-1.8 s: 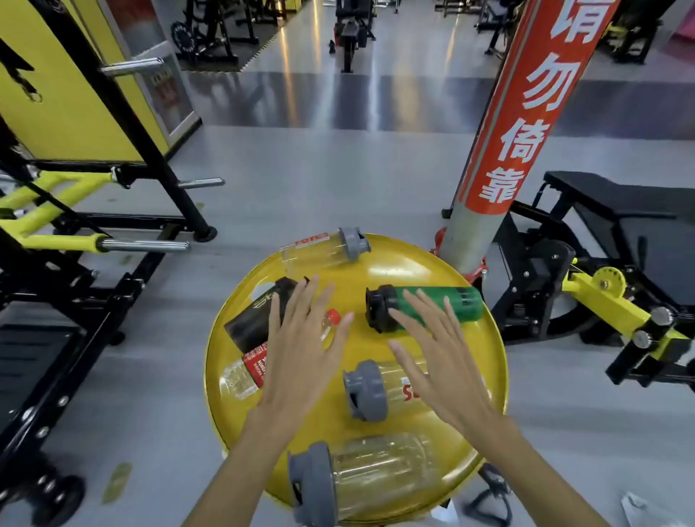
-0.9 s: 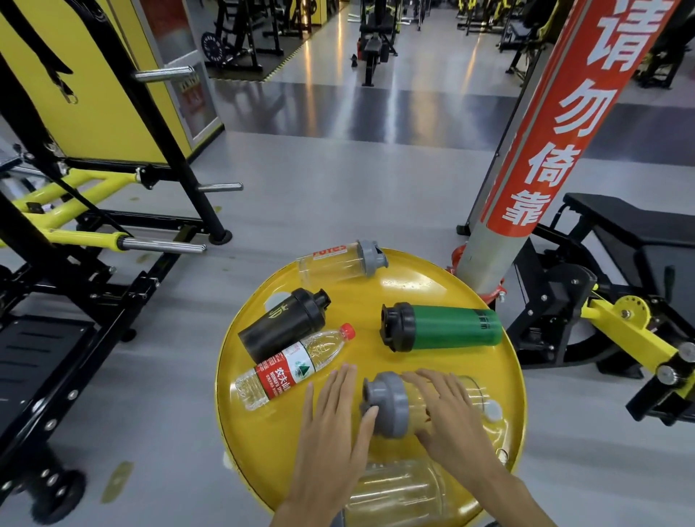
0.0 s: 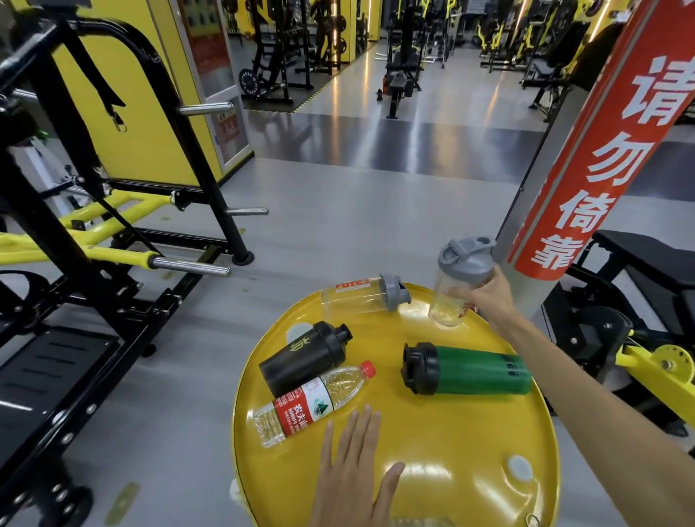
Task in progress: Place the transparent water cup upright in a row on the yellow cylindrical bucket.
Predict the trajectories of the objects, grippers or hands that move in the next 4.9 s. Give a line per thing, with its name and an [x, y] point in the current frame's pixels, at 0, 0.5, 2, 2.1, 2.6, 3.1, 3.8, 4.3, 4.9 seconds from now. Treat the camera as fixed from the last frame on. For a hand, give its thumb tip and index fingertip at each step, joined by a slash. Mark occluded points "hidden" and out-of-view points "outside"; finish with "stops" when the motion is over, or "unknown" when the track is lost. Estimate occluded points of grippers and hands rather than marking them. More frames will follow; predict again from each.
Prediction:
clear shaker cup with grey lid: [365, 298] [365, 298] [365, 298] [367, 296] [373, 312] [394, 284] [414, 290] stops
left hand: [401, 459]/[378, 416] [401, 459]/[378, 417] [384, 271]/[368, 258] [386, 276]/[370, 272] [390, 322]/[383, 295] [407, 290]/[392, 261] [425, 304]/[408, 271] [378, 318]/[366, 281] [357, 354]/[326, 321]
right hand: [445, 295]/[472, 268] [440, 304]/[468, 279] [439, 364]/[453, 331] [440, 363]/[453, 333] [435, 368]/[448, 329] [439, 391]/[446, 331] [446, 389]/[445, 332] [447, 387]/[443, 338] [452, 395]/[444, 345]

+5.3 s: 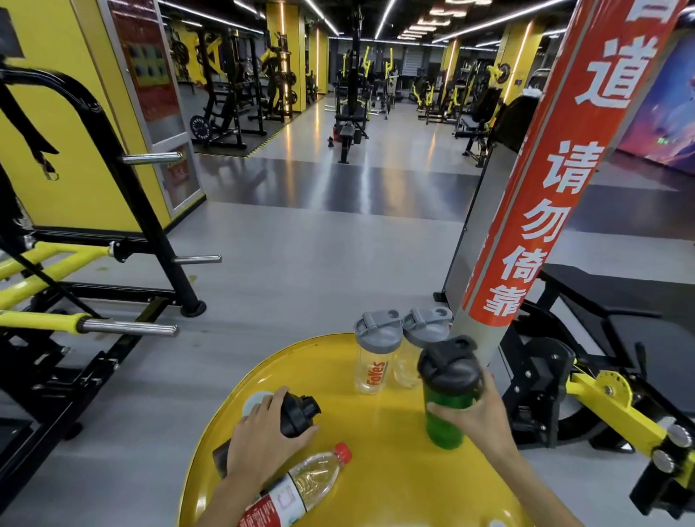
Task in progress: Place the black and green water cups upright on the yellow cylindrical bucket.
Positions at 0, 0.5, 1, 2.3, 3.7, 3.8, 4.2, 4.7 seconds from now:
green shaker cup with black lid: [448, 393] [460, 385] stops
black shaker cup: [267, 430] [268, 430] [272, 436] [317, 360] [326, 370] stops
mineral water bottle with red cap: [291, 494] [291, 494] [291, 494] [291, 494] [291, 494] [291, 494] [291, 494] outside
left hand: [320, 423]/[287, 384] [321, 424]/[288, 385] [328, 446]/[292, 383] [340, 365]/[301, 324] [356, 373]/[305, 356] [358, 373]/[305, 355] [337, 448]/[301, 410] outside/[314, 476]
right hand: [426, 411]/[459, 363] [442, 397]/[475, 358] [441, 409]/[475, 374] [418, 480]/[427, 441] [394, 482]/[401, 445] [395, 484]/[404, 446] [391, 494]/[399, 456] outside

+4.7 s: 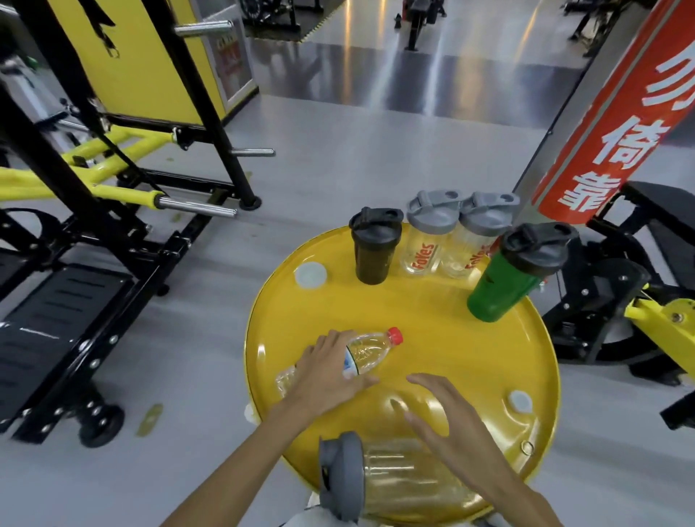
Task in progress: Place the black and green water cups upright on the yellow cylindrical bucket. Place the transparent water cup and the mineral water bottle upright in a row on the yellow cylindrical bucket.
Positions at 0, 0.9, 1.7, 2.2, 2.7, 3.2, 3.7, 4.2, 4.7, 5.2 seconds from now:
clear shaker cup with grey lid: [393, 476] [391, 461] [458, 274] [452, 283] stops
mineral water bottle with red cap: [338, 363] [336, 369] [334, 364] [335, 363] [336, 363] [337, 319] [377, 262] [390, 276] stops
left hand: [380, 375]/[357, 328] [366, 370]/[348, 331] [367, 376]/[350, 336] [367, 378]/[351, 337] [368, 370]/[353, 326] [364, 320]/[329, 290] [413, 266]/[365, 240] [431, 280]/[380, 254] [424, 285]/[374, 256] [404, 316]/[359, 259]
right hand: [405, 415]/[404, 379] [385, 502]/[376, 417] [426, 281]/[477, 259] [421, 291]/[472, 270] [421, 291]/[471, 270] [422, 341]/[465, 321] [417, 373]/[451, 348] [416, 377]/[447, 354] [413, 387]/[441, 362] [447, 369]/[472, 345]

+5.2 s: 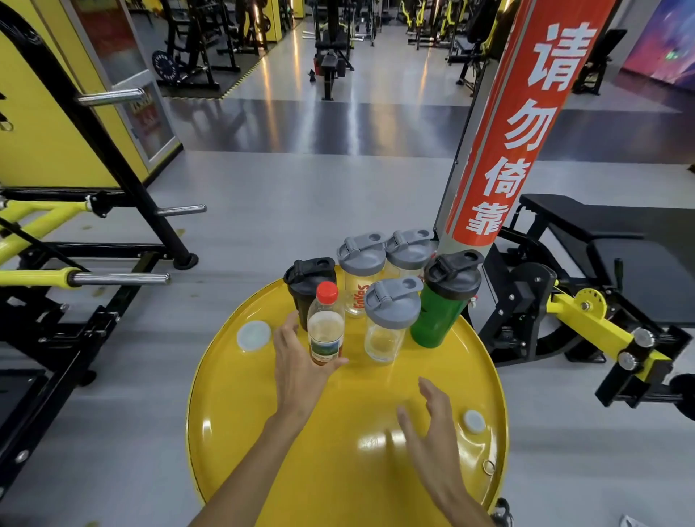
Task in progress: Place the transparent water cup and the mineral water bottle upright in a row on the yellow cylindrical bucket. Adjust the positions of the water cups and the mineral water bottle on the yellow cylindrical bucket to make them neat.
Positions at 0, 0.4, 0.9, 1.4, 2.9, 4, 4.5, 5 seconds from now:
clear shaker cup with grey lid: [406, 262] [406, 262] [406, 262] [406, 262] [405, 257] [428, 259] [430, 260] [426, 265]
green shaker cup with black lid: [444, 300] [444, 300] [441, 301] [443, 298] [459, 293] stops
left hand: [351, 362]/[298, 314] [343, 315]/[299, 271] [388, 310]/[383, 274] stops
right hand: [400, 408]/[419, 378] [460, 309]/[487, 284] [442, 299]/[440, 243] [443, 297]/[440, 254] [410, 260]/[402, 220] [431, 274]/[416, 241] [429, 277]/[414, 246] [405, 234]/[415, 244]

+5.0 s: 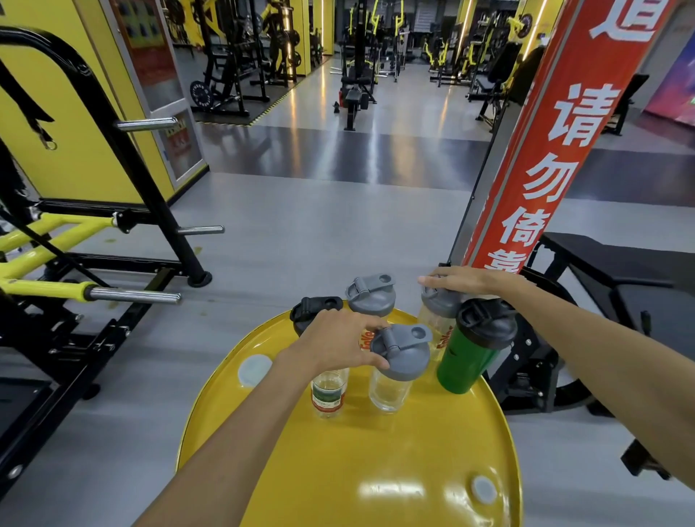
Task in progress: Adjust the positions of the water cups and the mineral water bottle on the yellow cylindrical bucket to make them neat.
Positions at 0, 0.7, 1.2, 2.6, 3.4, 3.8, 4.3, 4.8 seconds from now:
clear shaker cup with grey lid: [369, 310] [365, 311] [378, 305] [399, 312] stops
right hand: [417, 279]/[427, 287] [367, 319]/[349, 279] [384, 320]/[368, 283] [394, 284]/[392, 265] [443, 324]/[426, 283] [437, 322]/[422, 279] [408, 322]/[387, 283] [410, 321]/[381, 288]

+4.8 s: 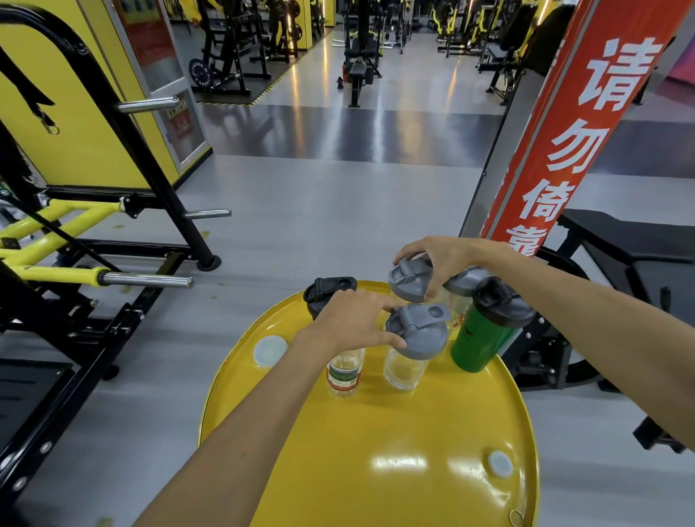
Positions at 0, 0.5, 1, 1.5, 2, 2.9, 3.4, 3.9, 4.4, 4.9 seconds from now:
black shaker cup: [328, 299] [328, 299] [328, 299] [328, 299] [328, 299] [342, 299] [335, 308] [336, 314] [336, 314] [362, 310]
clear shaker cup with grey lid: [413, 346] [413, 346] [411, 346] [421, 349] [439, 348] [450, 343] stops
mineral water bottle with red cap: [345, 356] [345, 356] [345, 356] [345, 356] [345, 356] [340, 353] [346, 352] [391, 352] [395, 354] [402, 352]
left hand: [409, 342]/[409, 306] [408, 342]/[407, 304] [409, 343]/[399, 305] [410, 346]/[399, 305] [413, 349]/[402, 312] [353, 251]/[366, 265] [352, 300]/[347, 281] [345, 300]/[343, 282] [349, 316]/[345, 283] [379, 310]/[373, 279]
right hand: [426, 300]/[396, 267] [425, 300]/[394, 260] [421, 363]/[393, 292] [433, 369]/[400, 300] [450, 365]/[413, 304] [326, 374]/[333, 320] [330, 365]/[347, 331] [376, 364]/[397, 331] [380, 379]/[407, 349] [417, 394]/[431, 355]

